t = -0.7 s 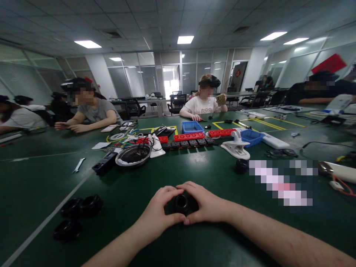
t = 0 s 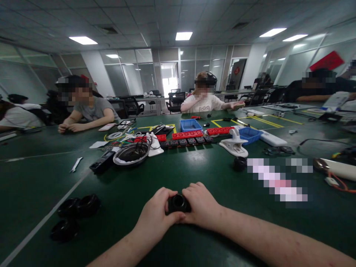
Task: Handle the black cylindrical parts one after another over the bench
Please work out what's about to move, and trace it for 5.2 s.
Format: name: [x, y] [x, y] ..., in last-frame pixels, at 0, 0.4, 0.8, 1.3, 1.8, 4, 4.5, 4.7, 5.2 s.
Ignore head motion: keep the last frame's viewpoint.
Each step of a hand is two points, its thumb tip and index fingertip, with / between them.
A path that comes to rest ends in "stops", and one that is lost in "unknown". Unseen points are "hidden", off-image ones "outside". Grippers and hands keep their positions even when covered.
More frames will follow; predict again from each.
left hand: [179, 214]/[178, 199] [178, 216]/[182, 199] [178, 210]/[175, 195] [176, 216]/[179, 199] [172, 216]/[178, 199] unknown
right hand: [176, 224]/[185, 204] [188, 222]/[180, 208] [173, 222]/[181, 201] [183, 222]/[182, 205] [182, 224]/[176, 204] [177, 204]/[174, 189] unknown

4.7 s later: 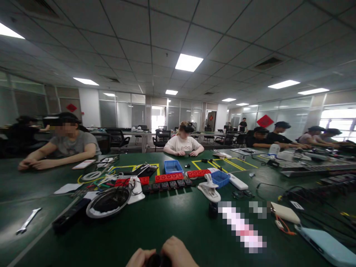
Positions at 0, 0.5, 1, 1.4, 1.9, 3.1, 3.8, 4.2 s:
black threaded cylindrical fitting: [156, 261] outside [160, 258] [155, 261] [158, 258] [161, 257] [162, 263] [162, 263]
right hand: outside/[159, 260] outside outside/[158, 255] outside/[161, 262] outside/[158, 257] outside/[165, 256] outside/[167, 264] outside/[162, 264]

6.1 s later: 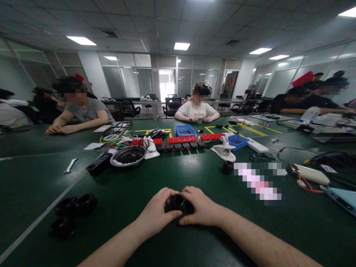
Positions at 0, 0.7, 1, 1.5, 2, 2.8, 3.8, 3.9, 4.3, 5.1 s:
left hand: [178, 212]/[181, 198] [178, 208]/[180, 196] [178, 211]/[181, 198] [178, 209]/[180, 196] [178, 208]/[177, 195] [176, 203]/[175, 191] [178, 213]/[183, 199] [179, 216]/[184, 200] [180, 211]/[179, 199] [177, 205]/[176, 195]
right hand: [179, 226]/[178, 201] [178, 216]/[179, 197] [184, 216]/[183, 203] [178, 218]/[180, 199] [176, 212]/[181, 202] [176, 210]/[181, 199] [183, 222]/[181, 206] [184, 221]/[183, 207] [177, 221]/[183, 202] [186, 193]/[186, 181]

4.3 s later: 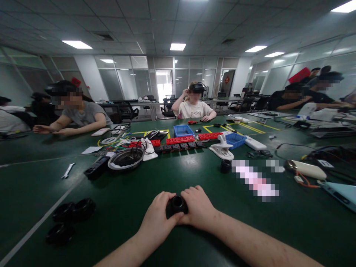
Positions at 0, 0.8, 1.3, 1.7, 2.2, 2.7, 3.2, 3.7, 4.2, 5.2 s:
black threaded cylindrical fitting: [177, 203] [172, 199] [170, 201] [185, 222] [187, 224] [218, 170] [213, 168] stops
black plastic ring nut: hidden [187, 187] [188, 187] [187, 189] [187, 189] [187, 189] [187, 189] [187, 189] [187, 189] [202, 194]
left hand: [178, 212]/[177, 200] [175, 206]/[174, 197] [172, 210]/[175, 193] [187, 235]/[186, 218] [187, 243]/[190, 215] [185, 231]/[188, 205] [185, 229]/[189, 209] [185, 231]/[189, 214] [185, 229]/[189, 215] [185, 230]/[189, 218]
right hand: [175, 223]/[182, 203] [184, 193]/[184, 182] [187, 188]/[189, 175] [187, 236]/[191, 218] [192, 235]/[192, 219] [214, 174]/[221, 174] [214, 172]/[219, 175] [221, 160]/[223, 157] [213, 162]/[213, 155] [207, 201]/[196, 192]

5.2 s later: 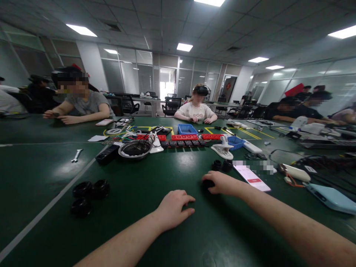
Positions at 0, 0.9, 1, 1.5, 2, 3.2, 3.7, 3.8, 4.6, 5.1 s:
black plastic ring nut: [207, 185] [223, 160] hidden hidden hidden hidden hidden hidden hidden hidden
black threaded cylindrical fitting: [100, 188] [100, 188] [100, 188] [100, 188] hidden [159, 175] [152, 174] [157, 174] [187, 188] [187, 188]
left hand: [193, 211]/[197, 202] [191, 202]/[191, 186] [190, 202]/[191, 187] [189, 194]/[188, 202] [137, 171]/[134, 154] [165, 181]/[166, 170] [159, 177]/[157, 168] [164, 177]/[162, 168] [170, 164]/[174, 176] [178, 171]/[178, 168]
right hand: [211, 191]/[201, 183] [219, 161]/[222, 155] [217, 162]/[218, 157] [200, 174]/[201, 184] [190, 181]/[190, 169] [198, 173]/[196, 168] [194, 176]/[192, 175] [194, 176]/[192, 176] [199, 170]/[201, 177] [198, 176]/[197, 179]

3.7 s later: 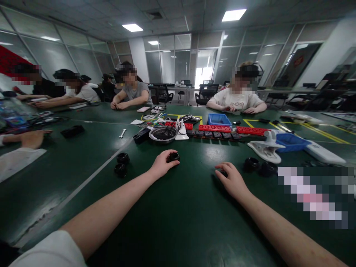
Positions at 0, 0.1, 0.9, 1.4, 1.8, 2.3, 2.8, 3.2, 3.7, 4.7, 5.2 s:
black threaded cylindrical fitting: [173, 157] [177, 158] [206, 180] [206, 180] [207, 179] [206, 176] [207, 180] [206, 175] [207, 177] [208, 181] [207, 180]
left hand: [179, 162]/[178, 153] [183, 163]/[182, 154] [189, 151]/[193, 164] [197, 160]/[199, 157] [206, 189]/[209, 167] [207, 182]/[205, 172] [206, 186]/[210, 176] [205, 181]/[206, 172] [206, 183]/[207, 174] [209, 189]/[212, 176] [207, 189]/[212, 176]
right hand: [216, 170]/[214, 168] [216, 170]/[214, 169] [223, 164]/[225, 172] [220, 170]/[219, 173] [210, 192]/[207, 172] [202, 184]/[209, 179] [209, 193]/[210, 181] [202, 187]/[207, 175] [205, 189]/[212, 182] [209, 193]/[211, 185] [209, 194]/[205, 181]

